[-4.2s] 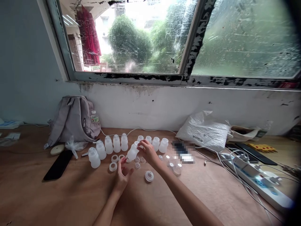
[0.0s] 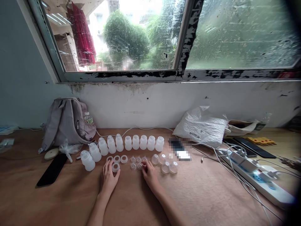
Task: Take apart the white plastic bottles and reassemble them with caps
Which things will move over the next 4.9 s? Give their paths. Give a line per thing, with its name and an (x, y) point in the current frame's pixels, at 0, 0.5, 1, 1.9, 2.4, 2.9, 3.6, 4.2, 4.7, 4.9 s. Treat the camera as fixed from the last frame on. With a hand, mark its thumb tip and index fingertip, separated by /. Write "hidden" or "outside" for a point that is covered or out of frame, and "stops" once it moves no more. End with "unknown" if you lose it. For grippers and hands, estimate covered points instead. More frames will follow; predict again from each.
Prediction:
white plastic bottle: (119, 144) (119, 144) (121, 145) (140, 173) (145, 193) (140, 183) (139, 176) (139, 190) stops
clear dome cap: (119, 137) (119, 137) (120, 138) (139, 164) (155, 161) (165, 162) (158, 168) stops
white screw ring: hidden hidden hidden hidden (149, 175) (140, 167) (140, 167) (143, 171) (146, 172) (148, 168)
clear bottle nipple: hidden hidden hidden hidden (151, 170) (140, 161) (139, 162) (144, 166) (148, 168) (151, 165)
left hand: (118, 169)/(114, 161) (118, 160)/(115, 153) (123, 139)/(121, 137) (146, 177)/(140, 164) (147, 191)/(156, 190) (142, 177)/(148, 175) (146, 179)/(144, 175) (141, 191)/(148, 186) (141, 177)/(150, 178) (140, 174)/(149, 177)
right hand: (143, 167)/(141, 165) (142, 167)/(141, 164) (144, 167)/(141, 164) (149, 164)/(145, 160) (159, 157)/(153, 156) (158, 159)/(161, 156) (149, 167)/(149, 160) (148, 170)/(144, 163) (150, 164)/(150, 166) (154, 161)/(153, 164)

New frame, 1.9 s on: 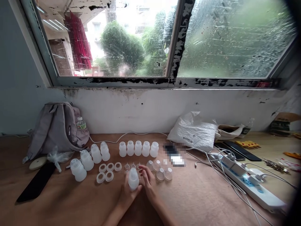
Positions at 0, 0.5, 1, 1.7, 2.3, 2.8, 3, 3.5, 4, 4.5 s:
white plastic bottle: (134, 181) (139, 204) (134, 192) (133, 184) (133, 201) (134, 200) (133, 199) (118, 166) (115, 153) (115, 150)
clear dome cap: (133, 172) (149, 169) (159, 168) (153, 176) stops
white screw ring: hidden (143, 184) (134, 175) (133, 175) (136, 180) (140, 180) (142, 176) (139, 180) (134, 190) (133, 190)
clear bottle nipple: hidden (145, 178) (134, 169) (133, 170) (138, 174) (142, 176) (144, 172) (140, 177) (134, 187) (134, 187)
left hand: (140, 186)/(134, 172) (141, 202)/(150, 201) (135, 186)/(142, 184) (140, 189)/(138, 184) (134, 202)/(142, 196) (135, 186)/(144, 187) (134, 182)/(143, 185) (121, 166)/(119, 156) (117, 153)/(115, 145) (117, 150)/(114, 142)
right hand: (143, 172)/(139, 167) (153, 164)/(147, 162) (152, 166)/(155, 163) (142, 175)/(143, 167) (142, 178)/(138, 171) (144, 171)/(144, 174) (147, 168)/(147, 171) (142, 172)/(142, 176) (136, 182)/(135, 185) (135, 187)/(134, 187)

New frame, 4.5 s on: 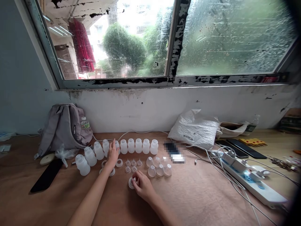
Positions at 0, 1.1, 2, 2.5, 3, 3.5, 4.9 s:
white plastic bottle: (106, 149) (106, 149) (106, 149) (106, 149) (106, 149) (106, 149) (132, 182)
white screw ring: (132, 183) (131, 178) (123, 175) (118, 171) stops
clear bottle nipple: (133, 181) (133, 177) (140, 171) stops
clear dome cap: (105, 143) (105, 143) (105, 143) (105, 143) (105, 143) (105, 143) (132, 173)
left hand: (118, 148)/(115, 139) (133, 181)/(134, 170) (124, 178)/(126, 169) (119, 174)/(118, 165) (119, 173)/(117, 164) (115, 163)/(114, 156) (134, 182)/(129, 166)
right hand: (135, 180)/(134, 181) (135, 178)/(134, 177) (140, 174)/(138, 169) (143, 171)/(138, 165) (142, 172)/(140, 164) (145, 168)/(143, 164) (144, 170)/(141, 167)

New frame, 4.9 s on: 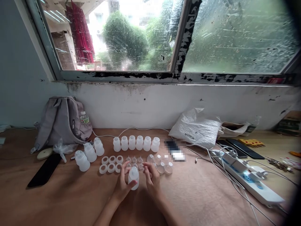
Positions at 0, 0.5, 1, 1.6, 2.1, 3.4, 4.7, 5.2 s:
white plastic bottle: (134, 180) (136, 186) (130, 188) (132, 195) (131, 185) (133, 183) (134, 184) (138, 190)
clear dome cap: (134, 171) (142, 167) (140, 167) (170, 162) (174, 178) (153, 189) (173, 178) (173, 178)
white screw ring: hidden (140, 172) (138, 172) (140, 180) (134, 170) (132, 168) (134, 169) (139, 175)
clear bottle nipple: hidden hidden hidden (143, 174) (135, 164) (133, 163) (134, 164) hidden
left hand: (136, 180)/(131, 163) (141, 191)/(142, 179) (130, 186)/(141, 186) (131, 194)/(143, 194) (132, 181)/(140, 176) (139, 181)/(139, 182) (141, 182)/(139, 179) (144, 193)/(144, 184)
right hand: (146, 168)/(143, 165) (141, 168)/(141, 164) (143, 166)/(138, 161) (168, 162)/(170, 156) (172, 179)/(174, 175) (153, 192)/(151, 182) (155, 171)/(152, 165) (134, 171)/(136, 174)

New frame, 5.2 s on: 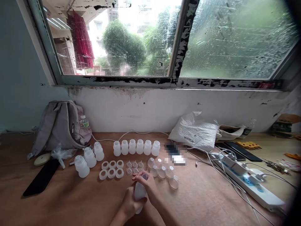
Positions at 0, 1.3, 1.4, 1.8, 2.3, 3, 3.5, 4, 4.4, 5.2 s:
white plastic bottle: (139, 196) (137, 200) (137, 198) (137, 182) (137, 183) (110, 150) stops
white screw ring: (141, 181) (145, 178) (147, 175) (149, 173) (149, 175) (152, 176) (146, 184) (139, 187) (139, 186) (128, 192)
clear bottle nipple: hidden (147, 174) (148, 171) (151, 170) (151, 171) (154, 172) (146, 180) (140, 185) (139, 183) (129, 190)
left hand: (146, 199)/(145, 190) (139, 196)/(148, 195) (137, 189)/(147, 190) (140, 188)/(138, 174) (140, 189)/(133, 168) (115, 148)/(114, 144) (111, 147)/(111, 144) (111, 147)/(110, 144) (118, 151)/(119, 145) (128, 197)/(130, 186)
right hand: (135, 176)/(137, 179) (149, 168)/(146, 166) (151, 167)/(148, 164) (154, 166)/(151, 163) (154, 167)/(151, 164) (156, 167)/(153, 165) (146, 174)/(143, 175) (139, 187)/(137, 182) (139, 183)/(138, 184) (131, 191)/(131, 193)

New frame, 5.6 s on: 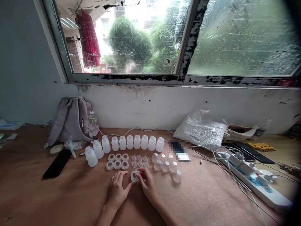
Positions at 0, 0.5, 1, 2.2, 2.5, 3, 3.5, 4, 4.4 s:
white plastic bottle: (106, 146) (106, 146) (106, 146) (112, 144) (141, 168) (135, 175) (135, 174) (159, 159) (181, 157)
white screw ring: (135, 176) (131, 179) (108, 176) stops
clear dome cap: (105, 138) (105, 138) (105, 138) (108, 138) (129, 156) (123, 169) (124, 168) (123, 171) (149, 180)
left hand: (131, 183)/(130, 175) (130, 183)/(130, 180) (109, 178)/(107, 173) (111, 137)/(109, 135) (132, 155)/(130, 152) (125, 159)/(123, 157) (123, 160)/(122, 160) (120, 161)/(120, 160) (153, 183)/(148, 173)
right hand: (138, 175)/(137, 173) (139, 173)/(138, 170) (136, 172)/(134, 167) (144, 167)/(142, 165) (154, 161)/(143, 157) (141, 169)/(136, 172) (140, 175)/(135, 169) (166, 156)/(160, 156) (188, 158)/(182, 154)

